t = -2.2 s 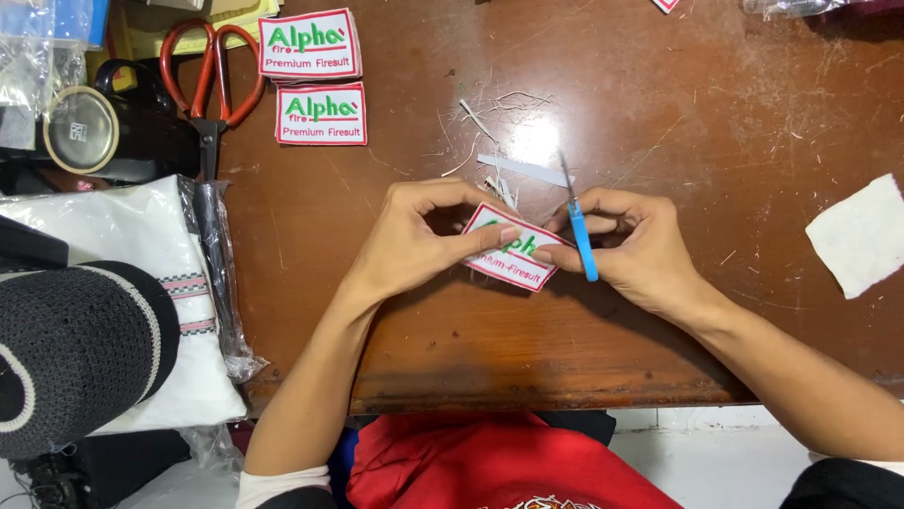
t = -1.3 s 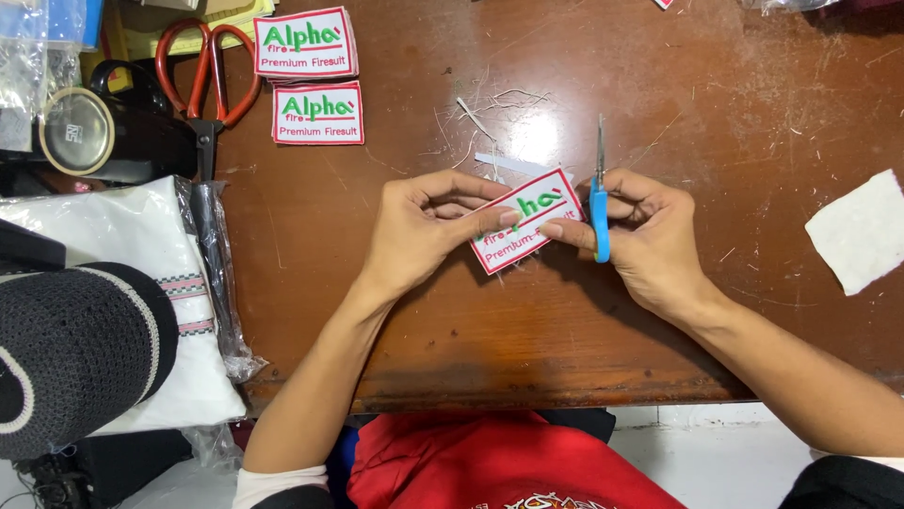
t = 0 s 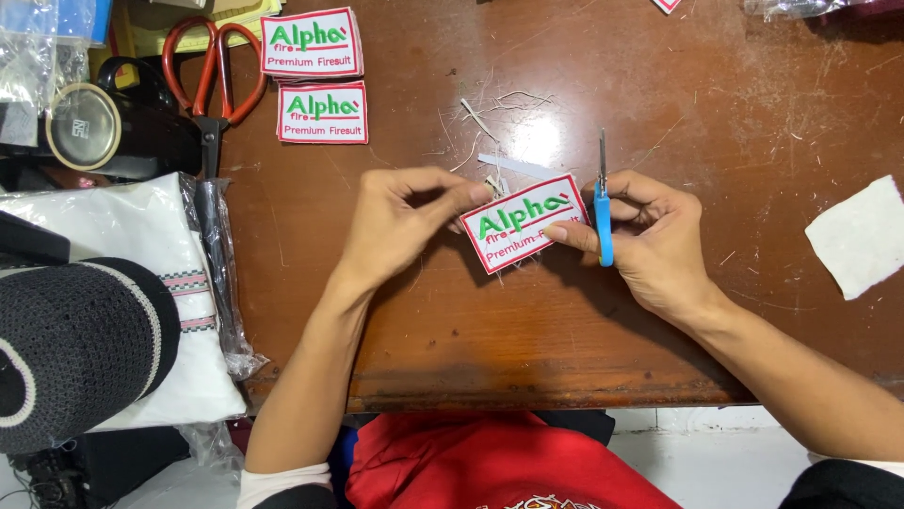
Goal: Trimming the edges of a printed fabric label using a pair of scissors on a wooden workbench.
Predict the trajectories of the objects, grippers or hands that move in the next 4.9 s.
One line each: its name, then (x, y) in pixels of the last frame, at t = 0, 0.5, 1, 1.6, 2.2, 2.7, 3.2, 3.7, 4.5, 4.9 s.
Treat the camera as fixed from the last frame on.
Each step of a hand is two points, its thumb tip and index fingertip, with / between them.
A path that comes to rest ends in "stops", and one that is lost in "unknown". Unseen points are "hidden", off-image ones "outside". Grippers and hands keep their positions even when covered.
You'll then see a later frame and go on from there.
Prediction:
red-bordered Alpha fabric label: (525, 223) (525, 225) (521, 232) (517, 238) (509, 253) (508, 257) (506, 263) (532, 247) (537, 253) (537, 257)
small blue-handled scissors: (602, 202) (599, 204) (592, 208) (585, 210) (574, 221) (571, 225) (569, 229) (594, 202) (572, 221) (573, 223)
left hand: (490, 187)/(487, 189) (488, 206)/(484, 198) (506, 221)/(501, 207) (510, 208)/(508, 196) (526, 221)/(523, 207) (522, 218)/(520, 206) (531, 233)/(527, 213) (511, 227)/(510, 207) (505, 201)/(505, 197) (483, 199)/(487, 192)
right hand: (553, 231)/(578, 204) (550, 234)/(574, 208) (540, 239)/(565, 214) (536, 245)/(557, 218) (528, 256)/(547, 228) (531, 260)/(548, 232) (524, 266)/(541, 238) (547, 235)/(568, 211) (531, 259)/(550, 230) (534, 263)/(552, 230)

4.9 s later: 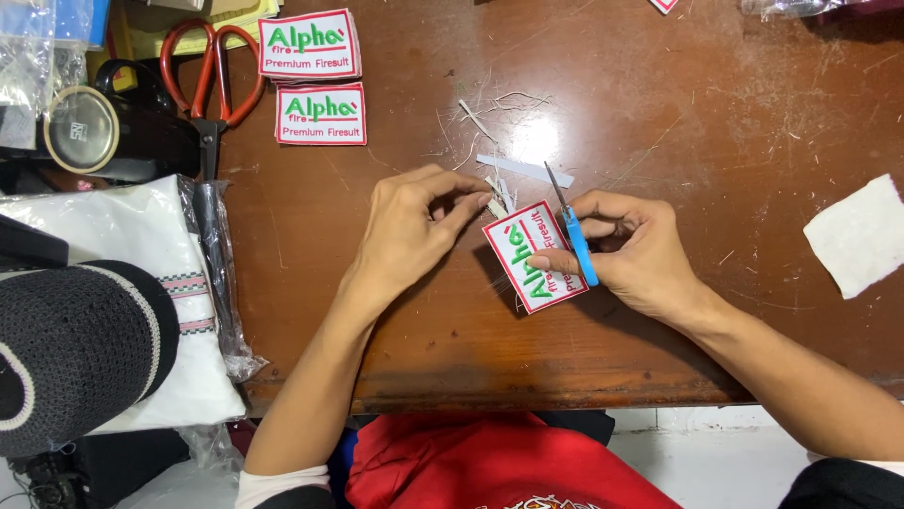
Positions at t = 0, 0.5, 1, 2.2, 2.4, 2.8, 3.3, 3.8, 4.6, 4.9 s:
red-bordered Alpha fabric label: (537, 257) (537, 254) (537, 259) (545, 285) (552, 288) (485, 246) (489, 233) (473, 230) (465, 227) (464, 228)
small blue-handled scissors: (572, 223) (573, 222) (571, 226) (585, 237) (578, 237) (597, 203) (578, 240) (564, 244) (557, 243) (555, 241)
left hand: (482, 199)/(486, 192) (514, 227)/(513, 208) (511, 213)/(510, 194) (537, 269)/(564, 220) (542, 282)/(558, 245) (488, 231)/(473, 212) (510, 231)/(509, 197) (508, 229)/(500, 230) (495, 221)/(486, 234) (495, 220)/(486, 233)
right hand: (534, 263)/(551, 230) (533, 260)/(549, 230) (530, 265)/(548, 234) (541, 298)/(551, 256) (534, 293)/(544, 252) (558, 250)/(569, 222) (565, 311)/(572, 283) (563, 313)/(573, 290) (555, 312)/(566, 292) (553, 310)/(564, 292)

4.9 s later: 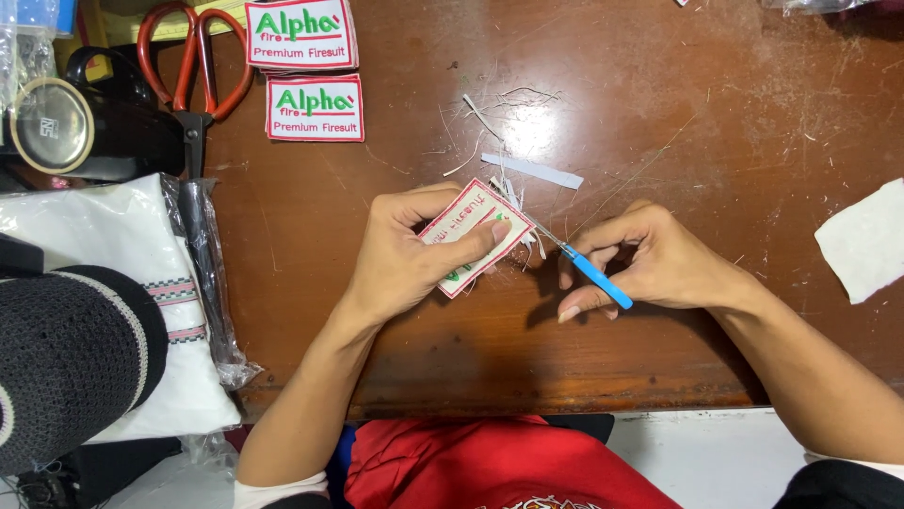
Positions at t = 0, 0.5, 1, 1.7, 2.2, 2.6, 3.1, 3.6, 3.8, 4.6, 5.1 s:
red-bordered Alpha fabric label: (472, 238) (476, 242) (476, 243) (479, 240) (484, 244) (484, 245) (485, 245) (488, 248) stops
left hand: (505, 229)/(495, 242) (509, 237)/(499, 247) (510, 237)/(500, 250) (510, 228)/(507, 234) (516, 230)/(511, 239) (518, 233)/(515, 239) (509, 224)/(510, 235) (514, 228)/(514, 238) stops
right hand: (562, 321)/(574, 302) (561, 322)/(567, 300) (558, 322)/(564, 300) (557, 320)/(561, 299) stops

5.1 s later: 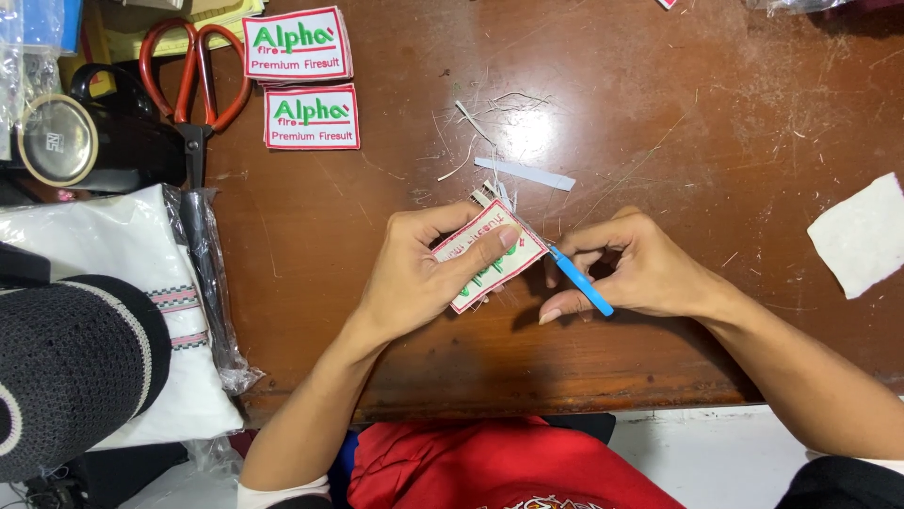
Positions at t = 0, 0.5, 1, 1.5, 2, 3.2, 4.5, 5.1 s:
red-bordered Alpha fabric label: (484, 256) (483, 256) (482, 258) (483, 257) (487, 260) (490, 260) (432, 172) (440, 184)
small blue-handled scissors: (552, 252) (552, 253) (551, 254) (551, 252) (551, 254) (617, 186) (548, 253) (549, 248)
left hand: (508, 233)/(507, 247) (507, 234)/(506, 247) (504, 234)/(503, 247) (508, 236)/(508, 249) (510, 238)/(509, 252) (511, 246)/(524, 243) (475, 191)/(434, 159) (488, 199)/(456, 183)
right hand: (545, 319)/(550, 295) (543, 322)/(551, 297) (542, 322)/(548, 299) (540, 320)/(549, 298) (543, 323)/(549, 299) (557, 226)/(568, 214) (532, 317)/(542, 292) (530, 308)/(541, 289)

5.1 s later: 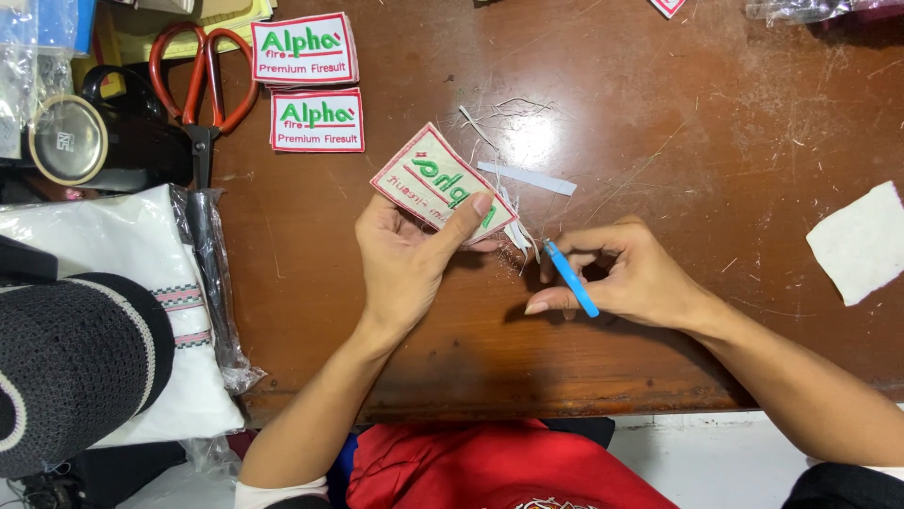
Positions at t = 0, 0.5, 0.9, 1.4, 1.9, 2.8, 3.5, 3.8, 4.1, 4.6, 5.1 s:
red-bordered Alpha fabric label: (444, 187) (447, 191) (450, 194) (446, 195) (458, 202) (466, 205) (471, 207) (473, 208) (477, 211) stops
left hand: (491, 201)/(459, 185) (492, 205)/(465, 193) (492, 205)/(466, 193) (492, 207)/(469, 196) (504, 214)/(477, 197) (502, 215)/(473, 194) (503, 215)/(480, 196) (505, 215)/(484, 200) (503, 215)/(483, 203) (508, 218)/(489, 200) (514, 220)/(494, 201)

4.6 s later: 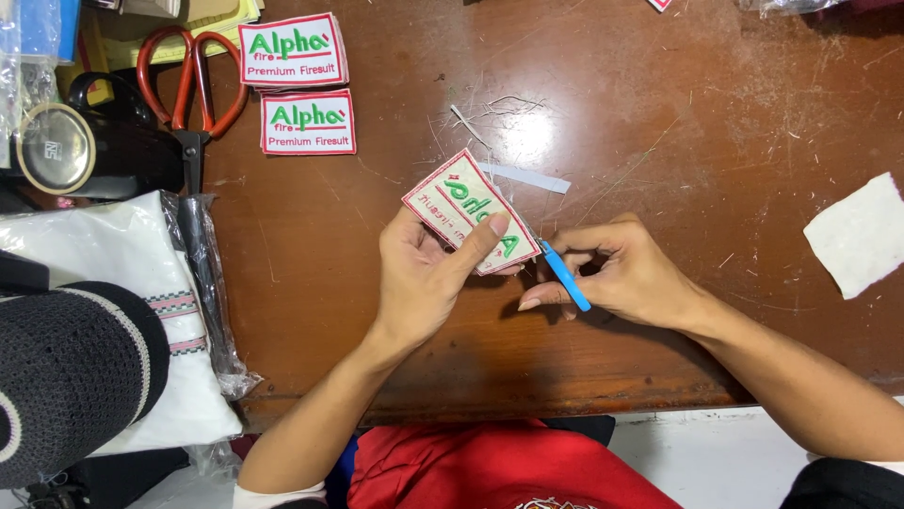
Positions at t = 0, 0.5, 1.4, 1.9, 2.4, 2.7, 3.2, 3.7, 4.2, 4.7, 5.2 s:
red-bordered Alpha fabric label: (470, 212) (475, 214) (480, 217) (485, 221) (488, 225) (494, 242) (502, 245) (502, 244) (476, 224) (499, 211) (497, 264)
small blue-handled scissors: (545, 247) (546, 246) (548, 250) (548, 244) (551, 241) (549, 247) (551, 252) (549, 252) (581, 223) (612, 187) (583, 221)
left hand: (501, 218)/(481, 200) (506, 220)/(487, 201) (511, 226)/(491, 207) (515, 229)/(495, 210) (511, 223)/(497, 208) (496, 221)/(491, 222) (504, 223)/(496, 210) (503, 221)/(496, 210) (476, 205)/(466, 192) (475, 206)/(454, 198) (525, 245)/(520, 233)
right hand: (527, 311)/(541, 294) (526, 308)/(541, 292) (528, 306)/(542, 285) (525, 299)/(540, 284) (524, 298)/(540, 285) (529, 298)/(544, 284) (528, 300)/(549, 293) (529, 296)/(542, 285) (539, 251)/(553, 254) (558, 216)/(574, 201) (537, 249)/(553, 224)

